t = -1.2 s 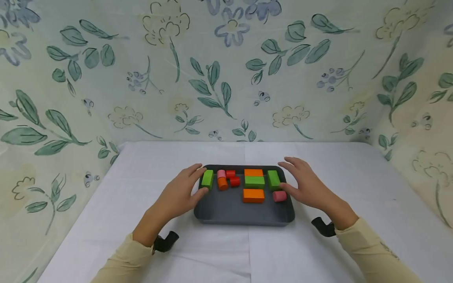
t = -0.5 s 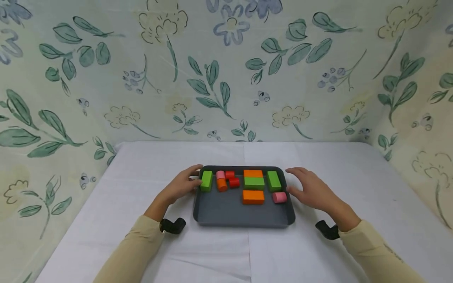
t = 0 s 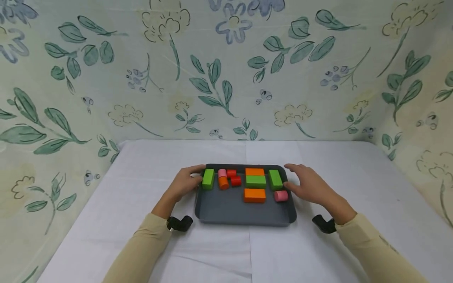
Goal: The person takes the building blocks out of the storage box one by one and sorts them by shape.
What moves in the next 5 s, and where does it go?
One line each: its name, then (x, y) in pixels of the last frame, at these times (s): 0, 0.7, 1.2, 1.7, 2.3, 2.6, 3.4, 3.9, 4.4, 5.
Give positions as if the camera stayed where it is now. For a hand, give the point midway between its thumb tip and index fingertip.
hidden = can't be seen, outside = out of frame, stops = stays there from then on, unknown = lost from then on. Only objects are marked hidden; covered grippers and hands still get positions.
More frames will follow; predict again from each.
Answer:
red cylinder block: (236, 181) (236, 181) (236, 181) (234, 180) (233, 179) (233, 179) (305, 162) (295, 169) (292, 173) (292, 174)
right hand: (288, 176) (244, 176) (235, 182) (237, 182) (236, 180) (236, 179) (307, 162) (297, 171) (294, 175) (296, 162)

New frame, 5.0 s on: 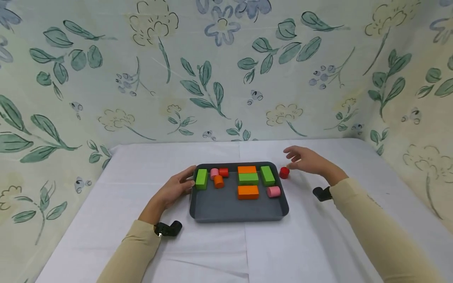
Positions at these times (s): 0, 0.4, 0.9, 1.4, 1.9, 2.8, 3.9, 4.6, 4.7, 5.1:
orange cylinder block: (219, 182) (219, 182) (219, 182) (219, 182) (214, 184) (212, 179) (272, 140) (300, 159) (301, 163) (299, 169)
right hand: (288, 161) (260, 157) (227, 171) (218, 185) (214, 183) (215, 181) (273, 142) (300, 160) (302, 163) (301, 170)

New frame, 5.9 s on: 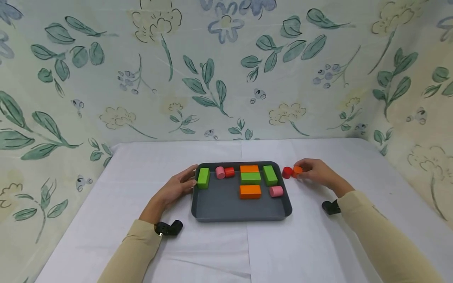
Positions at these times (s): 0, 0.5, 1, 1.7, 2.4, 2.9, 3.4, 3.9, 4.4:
right hand: (300, 172) (299, 173) (298, 172) (300, 160) (241, 164) (230, 173) (228, 178) (226, 176) (237, 168)

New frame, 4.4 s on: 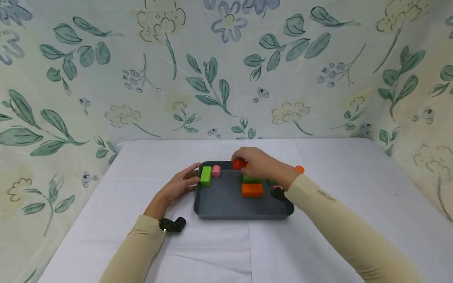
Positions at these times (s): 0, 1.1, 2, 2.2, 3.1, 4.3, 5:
red cylinder block: (238, 164) (320, 160) (309, 171) stops
right hand: (240, 167) (320, 161) (311, 172) (310, 173) (312, 163) (278, 192) (275, 190)

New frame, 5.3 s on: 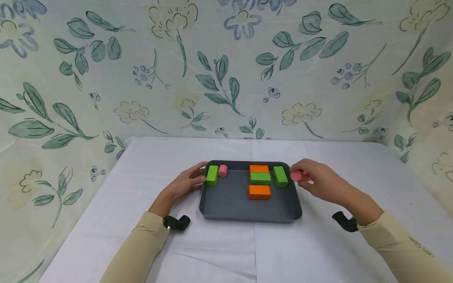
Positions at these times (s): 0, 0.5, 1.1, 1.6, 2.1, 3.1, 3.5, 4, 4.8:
pink cylinder block: (297, 175) (335, 164) (352, 174) (339, 177) (331, 178) (328, 177) stops
right hand: (299, 180) (336, 167) (352, 176) (339, 177) (332, 178) (327, 175) (335, 158) (299, 146) (236, 162)

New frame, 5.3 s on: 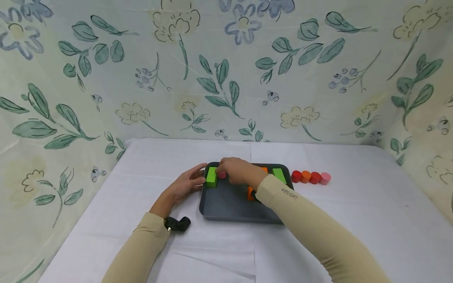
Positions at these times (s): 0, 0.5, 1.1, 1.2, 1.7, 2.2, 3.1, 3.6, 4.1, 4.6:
pink cylinder block: (222, 174) (225, 178) (226, 174) (227, 175) (248, 164) (299, 158) (393, 171) (404, 188) (388, 187) (355, 178)
right hand: (227, 177) (226, 179) (228, 176) (229, 177) (250, 170) (299, 162) (392, 171) (403, 187) (389, 187) (357, 179)

